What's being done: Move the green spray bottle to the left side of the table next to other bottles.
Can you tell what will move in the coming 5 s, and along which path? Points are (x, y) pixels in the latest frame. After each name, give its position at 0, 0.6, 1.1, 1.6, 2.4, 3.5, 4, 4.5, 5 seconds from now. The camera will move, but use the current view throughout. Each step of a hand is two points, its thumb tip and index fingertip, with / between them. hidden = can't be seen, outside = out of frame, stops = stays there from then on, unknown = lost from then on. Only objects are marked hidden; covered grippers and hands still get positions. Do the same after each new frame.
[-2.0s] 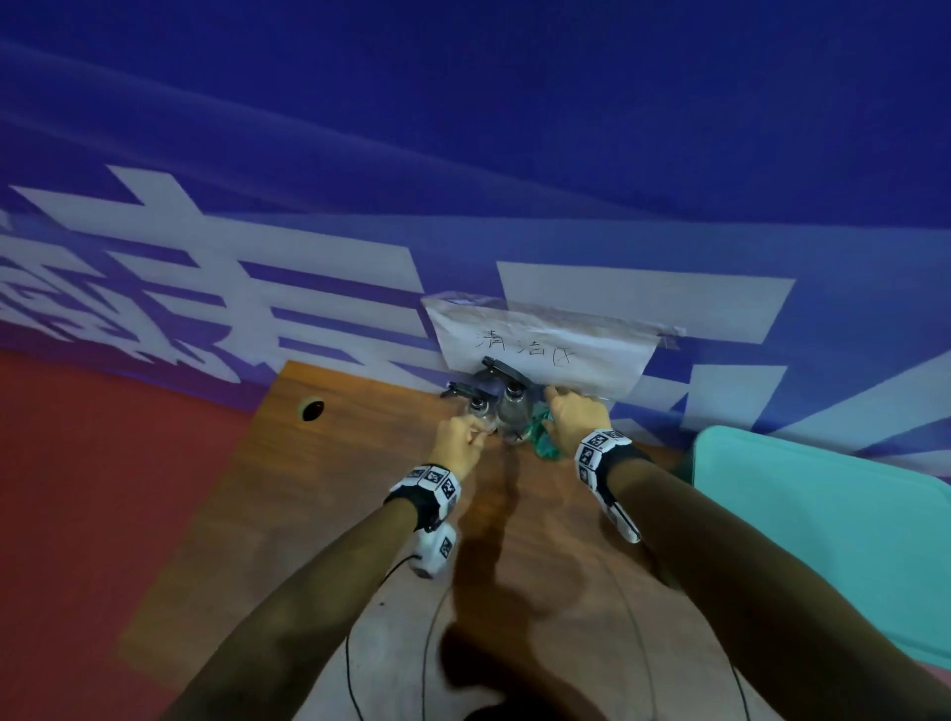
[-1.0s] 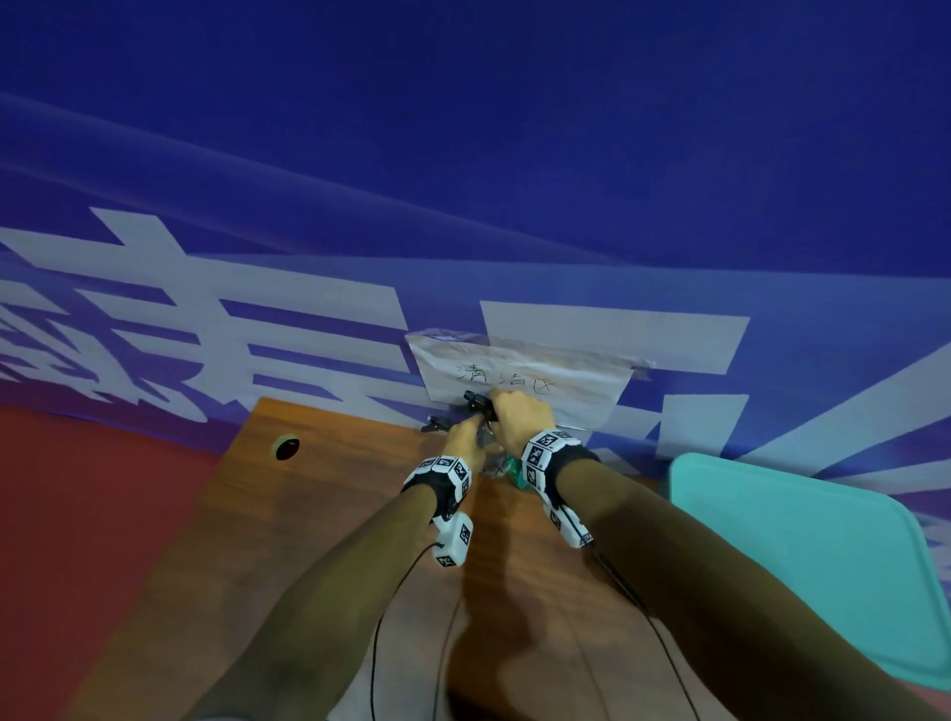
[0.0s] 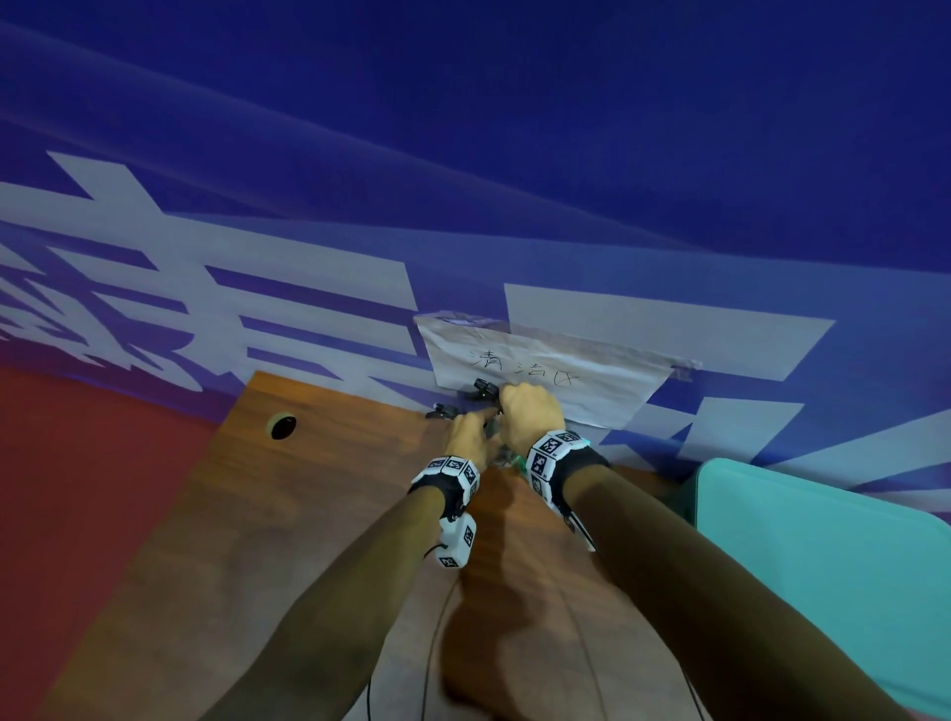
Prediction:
left hand: (503, 440)/(505, 425) (499, 436)/(499, 430) (493, 435)/(496, 429) (495, 442)/(500, 421) (448, 479)/(438, 454) (449, 443)/(455, 436) (451, 448)/(451, 436) (449, 453)/(455, 435) (481, 445)/(459, 434)
right hand: (507, 417)/(509, 405) (501, 419)/(512, 389) (502, 420)/(513, 392) (505, 426)/(516, 403) (467, 461)/(470, 417) (461, 434)/(469, 415) (461, 437)/(469, 416) (462, 452)/(468, 409) (544, 481)/(559, 478)

